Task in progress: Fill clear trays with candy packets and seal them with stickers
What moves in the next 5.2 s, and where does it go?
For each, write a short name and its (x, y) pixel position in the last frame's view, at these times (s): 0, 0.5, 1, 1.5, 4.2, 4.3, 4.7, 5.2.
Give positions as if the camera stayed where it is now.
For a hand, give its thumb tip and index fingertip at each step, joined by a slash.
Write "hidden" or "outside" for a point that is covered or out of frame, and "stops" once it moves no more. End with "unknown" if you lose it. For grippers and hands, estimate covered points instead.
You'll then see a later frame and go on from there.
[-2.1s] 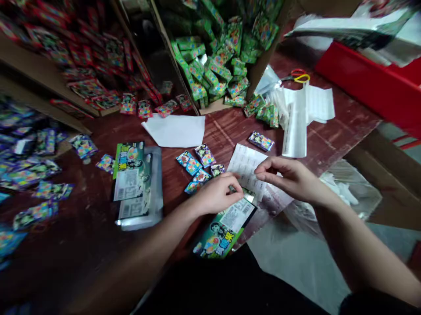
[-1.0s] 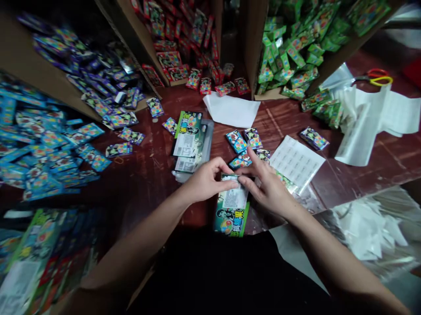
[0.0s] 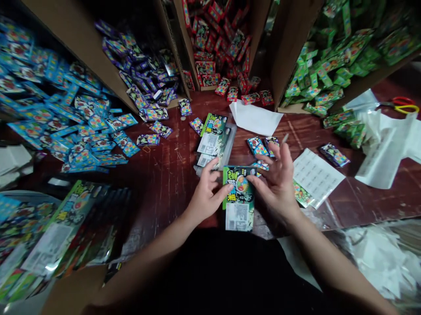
single candy tray with green card: (239, 199) (239, 206) (235, 210) (240, 209) (63, 246) (77, 249) hidden hidden
stack of filled candy trays: (79, 227) (79, 227) (79, 227) (79, 227) (80, 254) (90, 259) (131, 257) (120, 242)
left hand: (232, 187)/(219, 161) (228, 184)/(227, 181) (233, 180)/(231, 180) (237, 188)/(235, 184) (34, 292)/(71, 264) (49, 297)/(85, 268) (87, 270)/(126, 263) (98, 300)/(73, 268)
right hand: (254, 178)/(282, 145) (250, 186)/(274, 157) (248, 182)/(275, 148) (267, 183)/(282, 143) (73, 222)/(77, 214) (87, 226)/(91, 216) (114, 260)/(109, 247) (153, 241)/(99, 229)

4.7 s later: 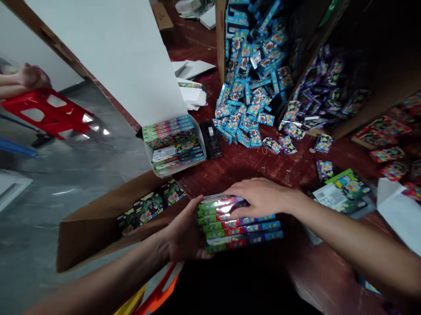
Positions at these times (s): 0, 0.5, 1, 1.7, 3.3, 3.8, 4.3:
stack of filled candy trays: (238, 224) (228, 201) (242, 198) (229, 195) (155, 147) hidden hidden
second bunch of filled candy trays: (176, 152) (176, 152) (176, 152) (175, 151) hidden (170, 137) (174, 138)
left hand: (207, 198)/(223, 218) (207, 227)/(192, 184) (221, 219)/(212, 168) (175, 169)/(172, 143) (141, 143)/(142, 136) (174, 155)/(167, 121) (175, 155)/(172, 122)
right hand: (234, 216)/(223, 198) (246, 224)/(227, 181) (284, 206)/(277, 175) (243, 206)/(230, 172) (175, 163)/(158, 131) unknown

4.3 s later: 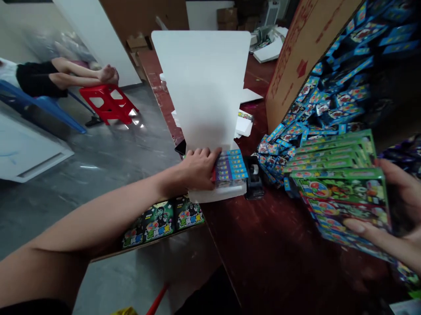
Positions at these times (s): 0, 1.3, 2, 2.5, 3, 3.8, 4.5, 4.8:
second bunch of filled candy trays: (222, 171) (204, 161) (214, 167) (216, 171) (216, 171) hidden hidden hidden
left hand: (217, 187)/(223, 151) (221, 211)/(212, 188) (194, 160)/(192, 144) (177, 148)/(182, 148) (152, 91)/(189, 107) (210, 203)/(218, 182) (210, 202)/(219, 181) (206, 198)/(221, 182)

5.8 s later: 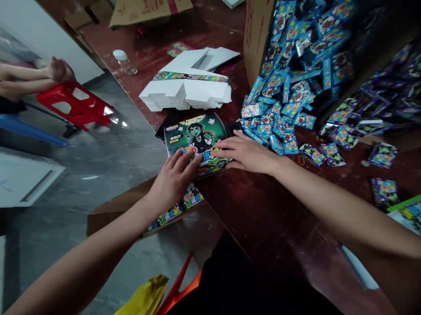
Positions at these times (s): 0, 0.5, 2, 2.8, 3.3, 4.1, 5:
piece of clear tape: hidden hidden hidden hidden hidden (221, 182) (218, 190)
left hand: (192, 175)/(202, 157) (192, 175)/(203, 157) (207, 173)/(215, 155) (209, 181)/(209, 158) (210, 170)/(210, 156) (216, 189)/(216, 183) (199, 179)/(204, 176)
right hand: (229, 163)/(212, 154) (232, 159)/(214, 156) (250, 156)/(248, 159) (217, 181)/(221, 171) (215, 175)/(221, 173) (229, 181)/(237, 181) (224, 188)/(235, 188)

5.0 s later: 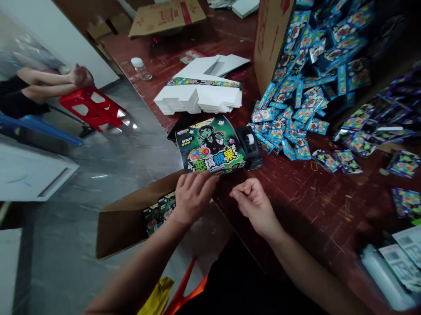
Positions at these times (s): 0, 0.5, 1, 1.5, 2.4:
piece of clear tape: (230, 193) (230, 194) (227, 181) hidden hidden
left hand: (210, 182)/(215, 179) (223, 180)/(225, 177) (219, 187)/(224, 185) (217, 185)/(220, 182) (184, 163)/(186, 164)
right hand: (236, 192)/(246, 192) (237, 195)/(244, 194) (226, 180)/(231, 181) (225, 178)/(228, 176) (214, 180)/(224, 183)

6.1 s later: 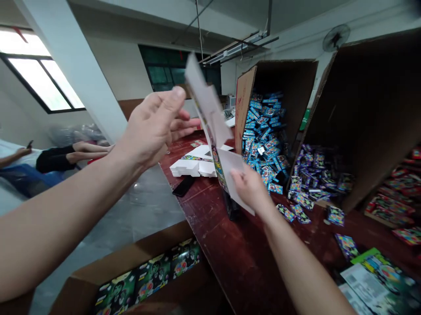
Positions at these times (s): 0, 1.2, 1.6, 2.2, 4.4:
white folding box blank: (217, 140) (246, 290) (238, 282) (245, 307) (206, 200)
left hand: (187, 105)/(188, 106) (212, 261)/(218, 253) (220, 255)/(204, 227) (231, 270)/(219, 236) (189, 189)/(178, 183)
right hand: (229, 171)/(227, 160) (228, 312)/outside (252, 293)/(236, 270) (274, 275)/(261, 250) (218, 193)/(229, 175)

